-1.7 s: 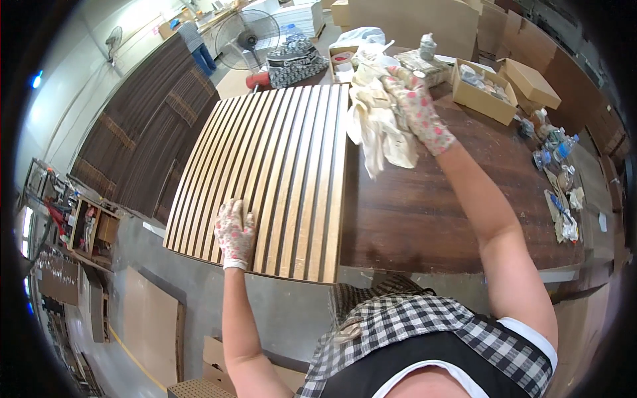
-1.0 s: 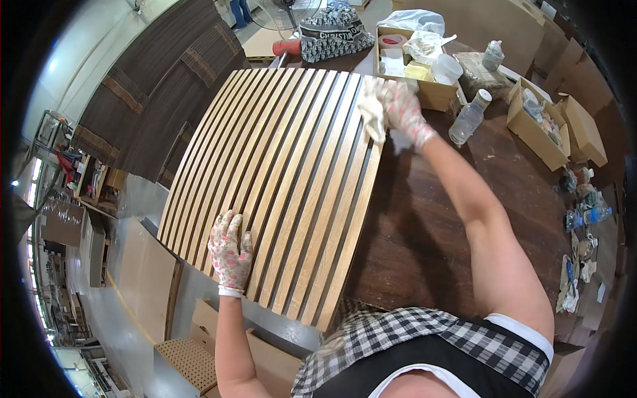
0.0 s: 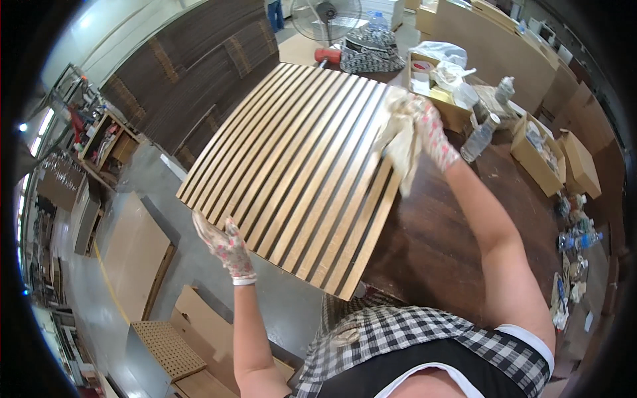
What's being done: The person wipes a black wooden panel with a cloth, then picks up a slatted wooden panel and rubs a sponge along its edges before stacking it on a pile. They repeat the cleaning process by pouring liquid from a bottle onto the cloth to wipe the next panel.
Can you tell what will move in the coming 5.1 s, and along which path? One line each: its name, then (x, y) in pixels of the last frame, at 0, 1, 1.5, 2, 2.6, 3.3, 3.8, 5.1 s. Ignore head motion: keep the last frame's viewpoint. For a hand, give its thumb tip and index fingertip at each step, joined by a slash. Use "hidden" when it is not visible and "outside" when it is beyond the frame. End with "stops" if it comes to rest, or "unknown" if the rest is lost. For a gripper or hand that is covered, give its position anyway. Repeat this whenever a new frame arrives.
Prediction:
white cloth: (398, 134) (209, 200) (267, 129) (203, 167) (339, 215) (325, 318) (361, 222) (398, 227)
left hand: (234, 217)/(205, 209) (261, 230)/(229, 230) (265, 228)/(233, 231) (260, 227)/(231, 229) (245, 221)/(220, 223) (241, 227)/(218, 223) (278, 236)/(252, 224) (289, 235)/(271, 219)
right hand: (407, 107)/(403, 105) (225, 201)/(207, 200) (249, 125)/(245, 109) (222, 170)/(208, 159) (345, 239)/(327, 214) (373, 345)/(340, 330) (361, 237)/(356, 225) (377, 246)/(375, 239)

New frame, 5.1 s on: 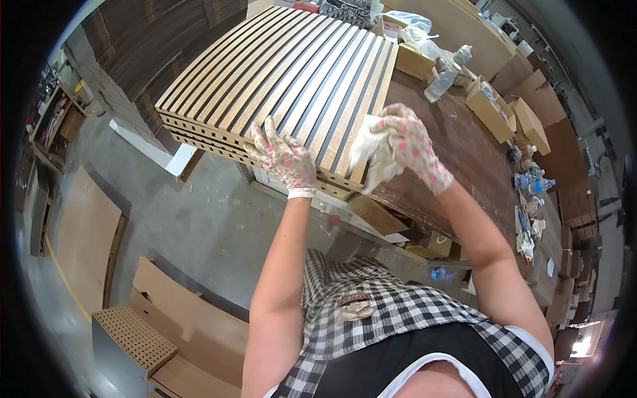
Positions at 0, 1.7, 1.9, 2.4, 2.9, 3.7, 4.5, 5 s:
white cloth: (374, 151) (361, 135) (337, 201) (317, 263) (513, 234) stops
left hand: (285, 138)/(270, 119) (289, 140)/(288, 134) (288, 144)/(288, 137) (282, 144)/(271, 127) (269, 139)/(272, 131) (356, 302)/(355, 296) (278, 302)/(285, 294) (287, 312)/(286, 308)
right hand: (378, 139)/(375, 134) (363, 138)/(364, 125) (348, 197)/(342, 187) (335, 248)/(327, 227) (465, 242)/(463, 237) (391, 301)/(387, 302) (402, 237)/(400, 237) (406, 214)/(406, 213)

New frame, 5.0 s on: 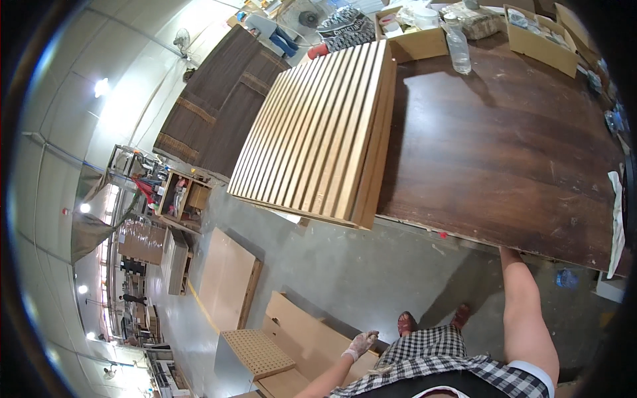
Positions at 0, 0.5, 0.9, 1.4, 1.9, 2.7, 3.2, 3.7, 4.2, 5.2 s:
left hand: (375, 336)/(378, 333) (369, 308)/(371, 304) (300, 248)/(297, 243) (243, 188)/(234, 190) (240, 192)/(242, 191) (290, 199)/(285, 169) (240, 185)/(233, 182) (253, 178)/(251, 172) (258, 167)/(254, 168) (255, 169)/(256, 165)
right hand: (504, 217)/(507, 215) (483, 305)/(479, 304) (457, 236)/(449, 230) (378, 174)/(377, 144) (382, 180)/(397, 155) (380, 179)/(393, 154) (386, 179)/(398, 153) (391, 176)/(403, 153) (396, 172)/(408, 149) (396, 174)/(410, 155)

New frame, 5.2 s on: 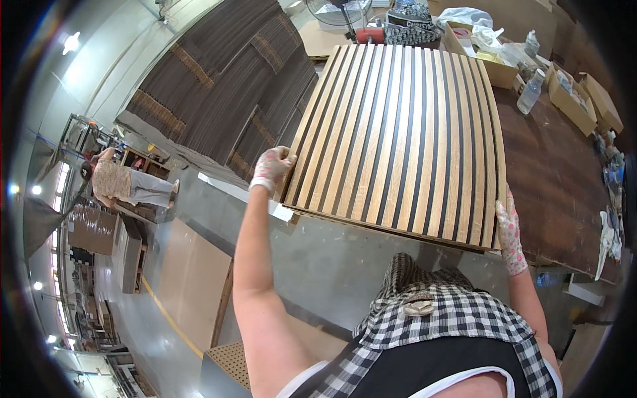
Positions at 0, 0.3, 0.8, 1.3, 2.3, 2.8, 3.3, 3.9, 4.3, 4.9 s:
stack of slatted wooden panels: (403, 131) (404, 132) (391, 136) (395, 139) (433, 126) (458, 121) (458, 121) (442, 117) (498, 106) (495, 106)
left hand: (294, 157)/(289, 152) (279, 196)/(287, 181) (288, 177)/(282, 158) (292, 184)/(284, 182) (333, 175)/(327, 179) (364, 142)/(357, 145) (344, 241)/(327, 217) (322, 240)/(325, 234) unknown
right hand: (499, 201)/(503, 183) (500, 201)/(504, 183) (502, 199)/(505, 183) (500, 197)/(492, 191) (472, 202)/(466, 183) (494, 196)/(492, 187) (479, 139)/(471, 137) (469, 132)/(470, 114) (473, 124)/(474, 111) (468, 124)/(468, 103)

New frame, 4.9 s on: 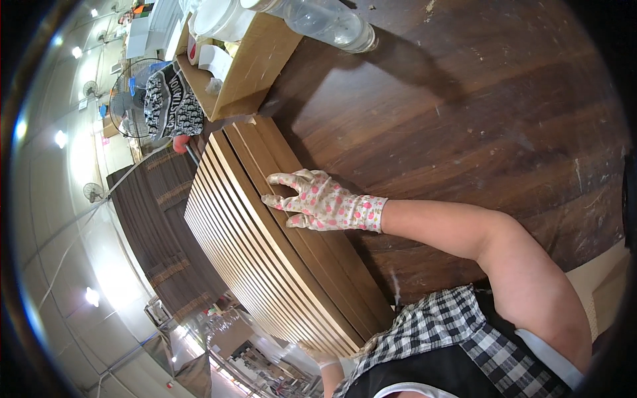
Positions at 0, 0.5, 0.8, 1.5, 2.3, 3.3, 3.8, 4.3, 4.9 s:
stack of slatted wooden panels: (267, 254) (267, 255) (266, 259) (263, 258) (265, 272) (273, 284) (280, 292) (294, 314) (301, 319)
right hand: (290, 222)/(268, 198) (287, 220)/(264, 194) (284, 221)/(261, 193) (272, 122)/(249, 105) (291, 138)/(258, 143) (294, 174)/(296, 182) (316, 199)/(322, 187) (322, 228)/(342, 209) (316, 235)/(333, 224)

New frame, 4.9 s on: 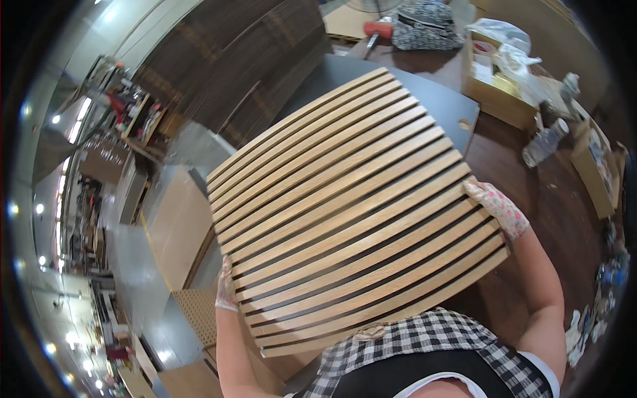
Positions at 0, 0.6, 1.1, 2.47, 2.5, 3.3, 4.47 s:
stack of slatted wooden panels: (346, 217) (350, 217) (342, 225) (442, 274) (451, 278) (586, 259) (581, 250)
left hand: (225, 256)/(238, 253) (227, 240)/(237, 236) (222, 235)/(239, 231) (256, 252)/(261, 236) (258, 254)/(262, 234) (441, 217)/(440, 164) (434, 214)/(466, 184)
right hand: (466, 184)/(456, 193) (458, 169)/(447, 187) (455, 161)/(445, 180) (537, 272)/(523, 261) (547, 277)/(534, 264) (579, 326)/(588, 323) (566, 315)/(580, 308)

